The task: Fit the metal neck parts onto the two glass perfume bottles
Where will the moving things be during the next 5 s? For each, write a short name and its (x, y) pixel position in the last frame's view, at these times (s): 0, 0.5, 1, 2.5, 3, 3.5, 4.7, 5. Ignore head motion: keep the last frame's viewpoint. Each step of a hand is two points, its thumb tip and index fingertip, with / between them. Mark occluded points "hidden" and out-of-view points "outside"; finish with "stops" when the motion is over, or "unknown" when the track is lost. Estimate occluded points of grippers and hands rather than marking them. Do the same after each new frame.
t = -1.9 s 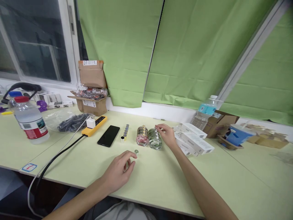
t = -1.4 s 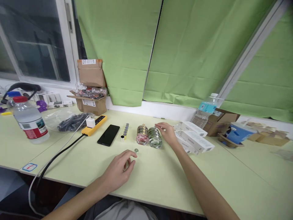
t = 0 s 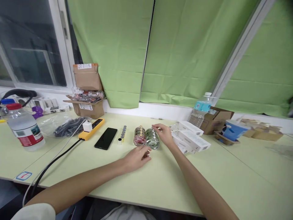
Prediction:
short silver neck collar: (145, 155) (144, 156) (144, 155) (145, 156) (144, 156) (145, 156) (138, 136) (136, 139)
left hand: (149, 159)/(151, 153) (148, 160)/(150, 155) (148, 160)/(150, 156) (149, 163)/(149, 156) (149, 163)/(149, 156) (149, 163)/(150, 155) (141, 137)/(141, 134) (143, 142)/(140, 143)
right hand: (154, 128)/(152, 127) (154, 128)/(152, 127) (153, 127)/(152, 127) (154, 127)/(151, 126) (153, 128)/(151, 127) (155, 127)/(155, 123) (144, 140)/(140, 133) (140, 146)/(134, 138)

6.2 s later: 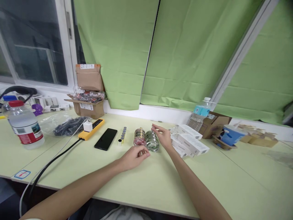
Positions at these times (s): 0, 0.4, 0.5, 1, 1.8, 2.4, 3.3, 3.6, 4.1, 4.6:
silver metal sleeve with black interior: (119, 142) (119, 142) (119, 142) (119, 142) (119, 142) (119, 143) (131, 145) (134, 148) (132, 142) (131, 141)
small silver spray head: hidden hidden hidden hidden hidden hidden hidden hidden (137, 152) (136, 142)
left hand: (150, 154)/(149, 156) (150, 154)/(149, 156) (150, 154)/(149, 157) (150, 154)/(149, 157) (150, 154)/(149, 157) (126, 134)/(120, 134) (130, 148)/(132, 146) (134, 151)/(135, 150) (132, 144)/(133, 143) (132, 142)/(132, 142)
right hand: (153, 129)/(153, 125) (155, 129)/(152, 126) (155, 129)/(151, 126) (155, 130)/(151, 127) (155, 130)/(151, 126) (165, 129)/(160, 124) (137, 140)/(133, 146) (137, 142)/(129, 151) (135, 149)/(133, 146) (138, 142)/(139, 150)

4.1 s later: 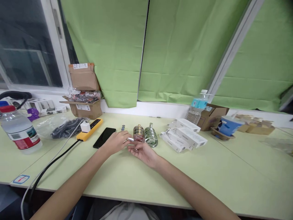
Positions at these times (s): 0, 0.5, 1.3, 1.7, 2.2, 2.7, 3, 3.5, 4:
silver metal sleeve with black interior: (130, 139) (129, 138) (134, 146) (135, 146) (138, 147) (139, 148) (141, 150) stops
small silver spray head: (136, 149) (134, 139) (135, 140) (142, 132) (152, 125) stops
left hand: (130, 142)/(131, 141) (130, 140)/(130, 139) (134, 149)/(138, 145) (137, 150)/(140, 145) (140, 150)/(142, 147) (143, 152)/(143, 149) (144, 156)/(144, 151) stops
right hand: (134, 146)/(131, 143) (136, 139)/(137, 147) (137, 141)/(136, 141) (142, 134)/(139, 132) (153, 127)/(152, 124) (154, 127)/(152, 124) (154, 127)/(152, 125) (152, 128)/(152, 127) (152, 129)/(151, 128)

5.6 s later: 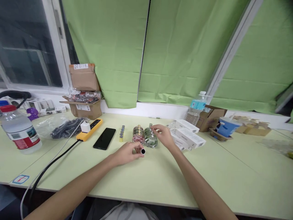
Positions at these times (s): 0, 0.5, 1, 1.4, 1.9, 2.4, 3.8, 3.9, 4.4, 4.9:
silver metal sleeve with black interior: (142, 151) (142, 152) (143, 152) (142, 151) (135, 143) (147, 129) (151, 126) stops
left hand: (145, 156)/(143, 152) (145, 157)/(143, 152) (145, 157)/(143, 152) (145, 156)/(143, 152) (136, 145)/(138, 146) (136, 143)/(139, 142) (137, 144)/(140, 144) (137, 144)/(140, 144) (134, 140)/(136, 140) (125, 134)/(123, 130)
right hand: (153, 130)/(150, 129) (153, 129)/(151, 129) (152, 129)/(149, 129) (156, 127)/(153, 121) (137, 142)/(134, 138) (148, 132)/(145, 128) (153, 126)/(150, 129) (153, 126)/(150, 129) (154, 126)/(150, 130) (156, 125)/(152, 124)

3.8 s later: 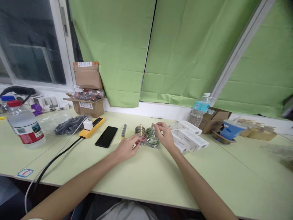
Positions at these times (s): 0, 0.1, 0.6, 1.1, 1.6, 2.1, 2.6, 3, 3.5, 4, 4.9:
gold metal sleeve: hidden hidden hidden hidden (124, 137) (132, 139) (132, 140) (132, 139) (133, 140) (135, 144) (135, 145)
small gold spray head: hidden hidden hidden hidden hidden hidden hidden hidden (133, 142) (143, 123) (141, 124)
left hand: (139, 144)/(142, 143) (139, 144)/(142, 143) (136, 139)/(139, 139) (127, 133)/(125, 129) (126, 137)/(125, 133) (135, 135)/(134, 138) (135, 137)/(134, 140) (134, 137)/(132, 140) (135, 136)/(134, 140) (137, 137)/(134, 144) (138, 137)/(134, 145)
right hand: (156, 126)/(152, 129) (156, 126)/(152, 129) (156, 126)/(152, 129) (159, 125)/(154, 124) (153, 132)/(148, 129) (138, 141)/(135, 135) (134, 147)/(134, 146) (129, 148)/(130, 147) (132, 146)/(131, 149) (145, 125)/(142, 124) (141, 123)/(139, 124)

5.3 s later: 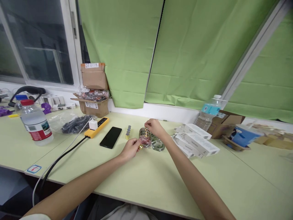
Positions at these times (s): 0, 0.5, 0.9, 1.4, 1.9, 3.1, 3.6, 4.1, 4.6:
gold metal sleeve: (140, 147) (140, 147) (140, 147) (140, 147) (140, 138) (147, 124) stops
left hand: (143, 139)/(140, 147) (143, 140)/(140, 147) (143, 140)/(140, 147) (144, 139)/(140, 146) (141, 135)/(139, 137) (142, 138)/(141, 140) (142, 138)/(141, 141) (140, 136)/(140, 139) (131, 135)/(128, 128)
right hand: (146, 126)/(144, 127) (146, 126)/(145, 127) (145, 126)/(145, 127) (151, 123)/(149, 118) (140, 136)/(141, 135) (149, 122)/(146, 121) (147, 125)/(144, 125) (146, 126)/(147, 130) (147, 126)/(145, 124)

